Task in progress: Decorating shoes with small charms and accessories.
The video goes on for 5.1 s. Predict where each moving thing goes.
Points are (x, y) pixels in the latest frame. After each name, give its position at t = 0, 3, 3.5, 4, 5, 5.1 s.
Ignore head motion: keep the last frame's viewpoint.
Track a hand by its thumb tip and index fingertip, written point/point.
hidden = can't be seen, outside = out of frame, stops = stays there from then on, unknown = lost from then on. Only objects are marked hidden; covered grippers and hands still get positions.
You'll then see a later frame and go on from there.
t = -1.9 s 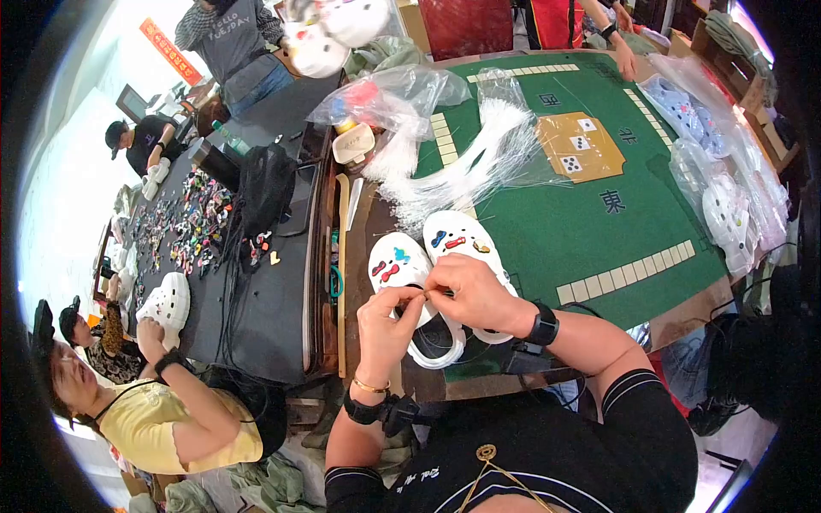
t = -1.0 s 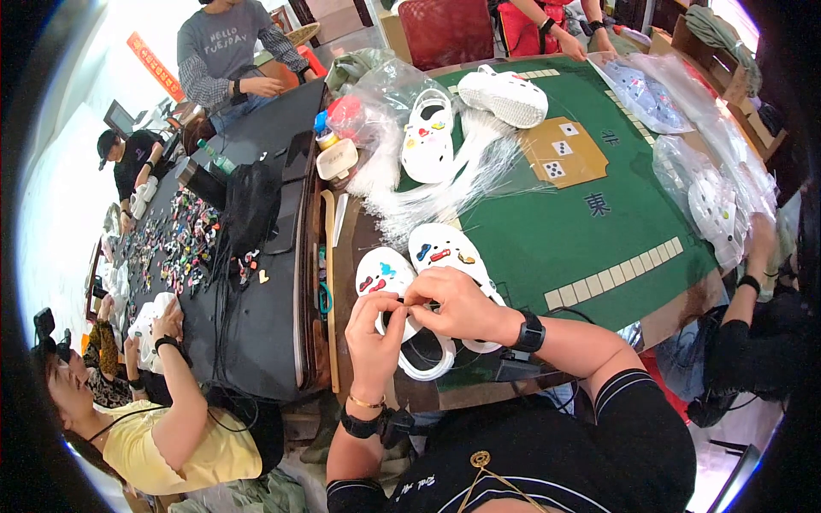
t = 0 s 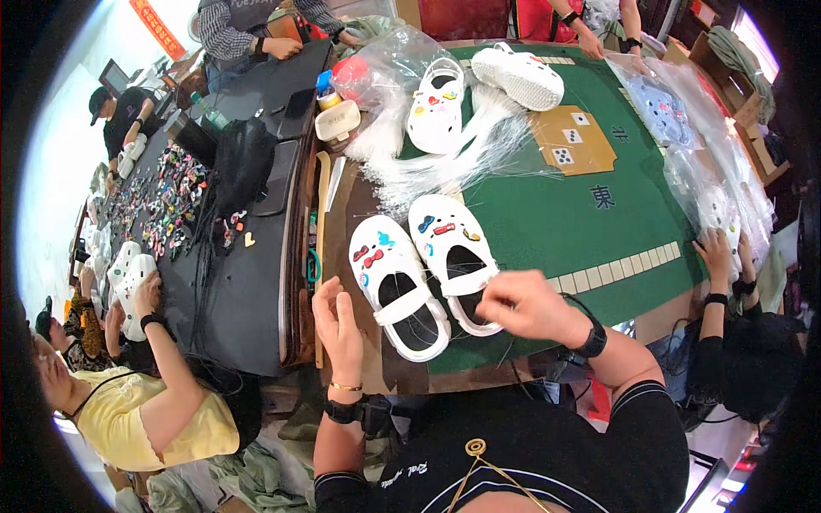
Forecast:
white clog with purple and red charms: (518, 77) (518, 77) (518, 77) (518, 77) (486, 87) (491, 88)
left hand: (343, 296)/(336, 281) (404, 287)/(400, 278) (405, 286)/(402, 277) (402, 292)/(399, 284) (397, 301)/(394, 294) (398, 300)/(395, 293)

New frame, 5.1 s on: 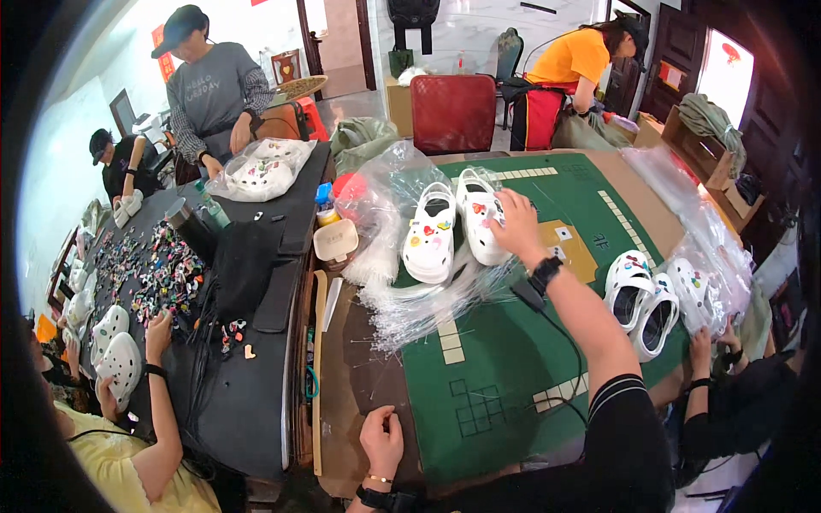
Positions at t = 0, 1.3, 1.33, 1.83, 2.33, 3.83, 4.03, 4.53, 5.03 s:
white clog with sun and pink charms: (430, 235) (425, 342) (435, 347) (443, 373) (470, 372) (458, 394) stops
white clog with purple and red charms: (482, 218) (446, 432) (453, 442) (463, 453) (434, 427) (405, 418) (407, 414) stops
left hand: (392, 416)/(389, 410) (447, 443)/(397, 402) (451, 446)/(395, 404) (435, 465)/(390, 434) (388, 405)/(349, 374) (432, 459)/(428, 445) (436, 451)/(429, 437) (455, 445)/(443, 435) (455, 443)/(444, 432)
right hand: (490, 222)/(495, 201) (490, 342)/(489, 326) (492, 375)/(488, 353) (478, 352)/(476, 330) (510, 381)/(514, 374) (477, 454)/(483, 444) (470, 443)/(479, 435) (464, 411)/(465, 403) (499, 327)/(501, 324)

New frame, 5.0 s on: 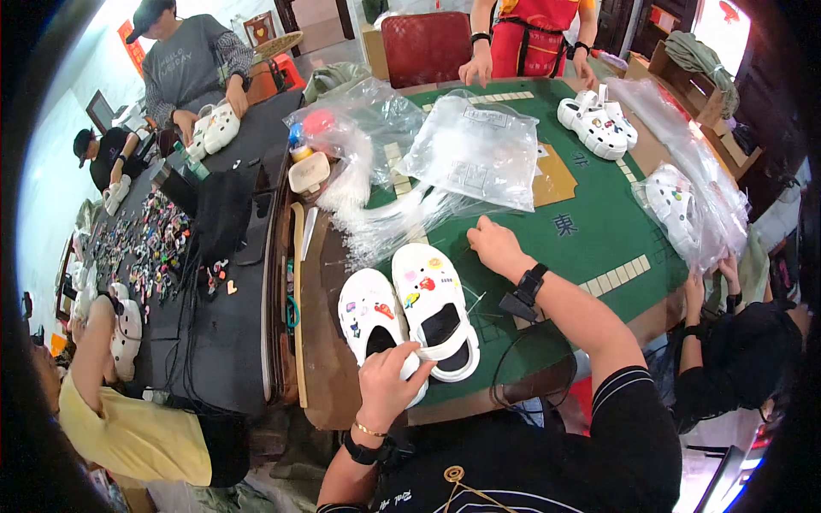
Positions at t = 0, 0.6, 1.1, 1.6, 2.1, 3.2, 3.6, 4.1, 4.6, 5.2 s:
thin clear plastic loop tie: hidden (478, 308) (478, 308) (476, 309) (462, 301) (463, 304) (437, 386) (441, 407) (438, 409) (452, 453)
left hand: (430, 363)/(416, 349) (435, 374)/(425, 346) (453, 396)/(449, 381) (470, 391)/(460, 360) (468, 384)/(452, 344) (444, 424)/(438, 418) (398, 405)/(407, 389) (404, 413)/(414, 401) (418, 445)/(428, 431) (412, 432)/(403, 461)
right hand: (475, 244)/(477, 241) (549, 244)/(553, 247) (496, 307)/(493, 288) (483, 317)/(475, 297) (466, 307)/(464, 293) (485, 305)/(481, 297) (470, 381)/(457, 374) (480, 395)/(469, 388) (470, 395)/(463, 387) (498, 427)/(487, 422)

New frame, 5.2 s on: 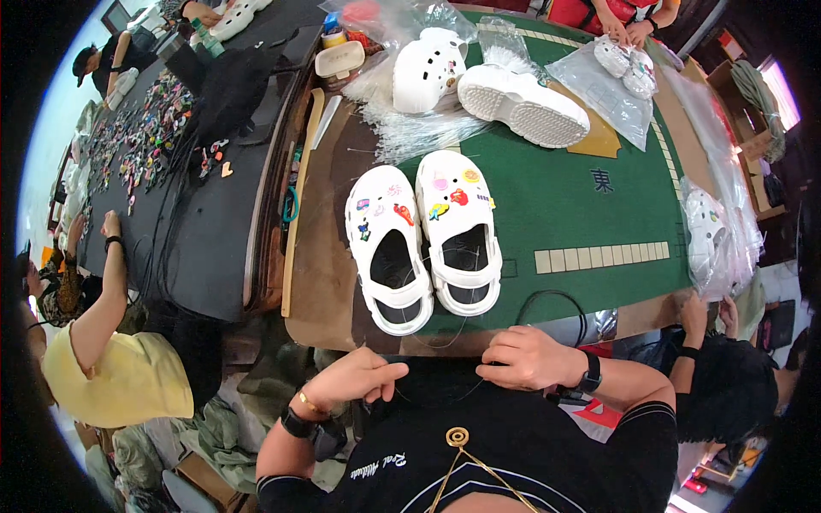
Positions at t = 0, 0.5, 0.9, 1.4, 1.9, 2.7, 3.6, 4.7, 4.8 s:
thin clear plastic loop tie: (446, 398) (445, 400) (447, 368) (444, 337) (446, 335) (451, 288) (473, 218) (459, 216) (457, 215)
left hand: (404, 365)/(387, 397) (424, 365)/(382, 384) (418, 321)/(391, 348) (365, 306)/(365, 312) (362, 292)/(370, 284) (466, 227)/(462, 207) (466, 221)/(463, 217) (453, 222)/(447, 222) (452, 223)/(447, 221)
right hand: (496, 377)/(487, 369) (488, 362)/(483, 357) (487, 334)/(481, 329) (482, 310)/(475, 303) (479, 311)/(473, 305) (472, 318)/(462, 307) (474, 230)/(462, 209) (468, 217)/(464, 218) (467, 217)/(464, 219)

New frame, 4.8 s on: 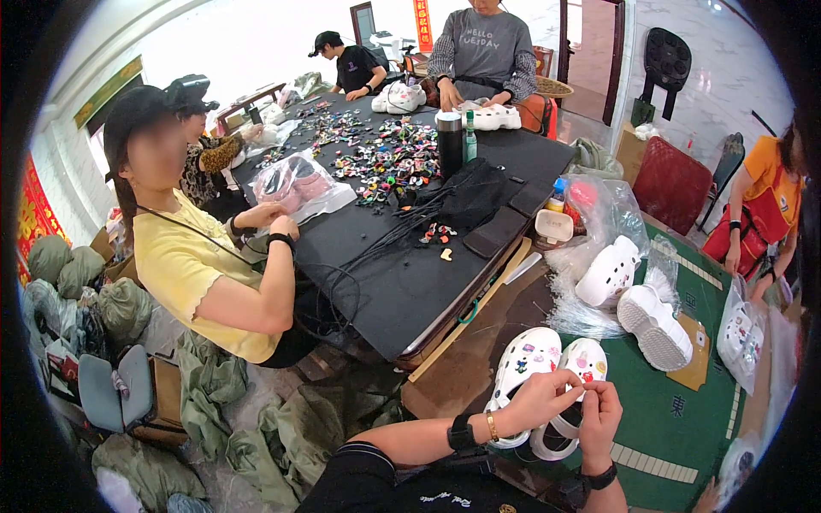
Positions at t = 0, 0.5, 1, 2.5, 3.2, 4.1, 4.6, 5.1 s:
thin clear plastic loop tie: (584, 386) (578, 389) (559, 383) (552, 390) (552, 392) (560, 391) (564, 391) (558, 398)
left hand: (580, 389)/(575, 387) (575, 396)/(570, 395) (553, 374)/(556, 375) (546, 376)/(546, 386) (546, 378)/(548, 389) (558, 381)/(561, 382) (560, 390)/(561, 384) (555, 397)/(555, 393)
right hand: (589, 391)/(585, 391) (590, 395)/(584, 395) (570, 395)/(567, 391) (559, 399)/(556, 397) unknown

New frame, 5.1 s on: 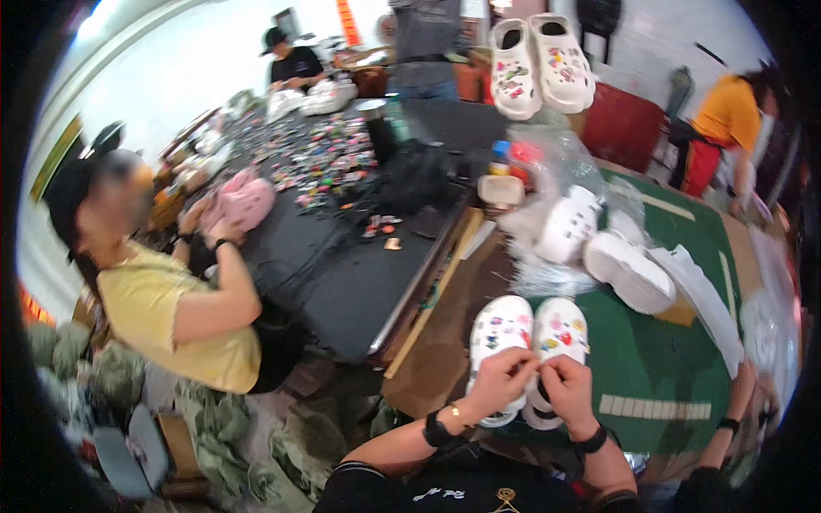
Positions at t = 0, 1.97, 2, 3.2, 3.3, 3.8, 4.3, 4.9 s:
white clog with sun and pink charms: (561, 346) (574, 349) (569, 351) (751, 347) (741, 344) (762, 342) stops
white clog with purple and red charms: (500, 342) (504, 352) (500, 352) (761, 302) (755, 303) (742, 299) stops
white thick-soled clog with dark charms: (630, 272) (630, 272) (630, 272) (630, 272) (630, 272) (630, 272) (621, 286) (622, 214)
left hand: (535, 364)/(534, 360) (436, 354)/(440, 341) (434, 356)/(438, 345) (459, 376)/(455, 359) (460, 377)/(456, 360) (462, 378)/(458, 362) (463, 379)/(462, 366) (476, 379)/(472, 356)
right hand: (545, 368)/(543, 369) (512, 410)/(518, 389) (501, 412)/(504, 396) (772, 320)/(779, 310) (766, 320)/(772, 311) (699, 280)/(705, 270) (618, 281)/(630, 268) (652, 176)/(650, 170)

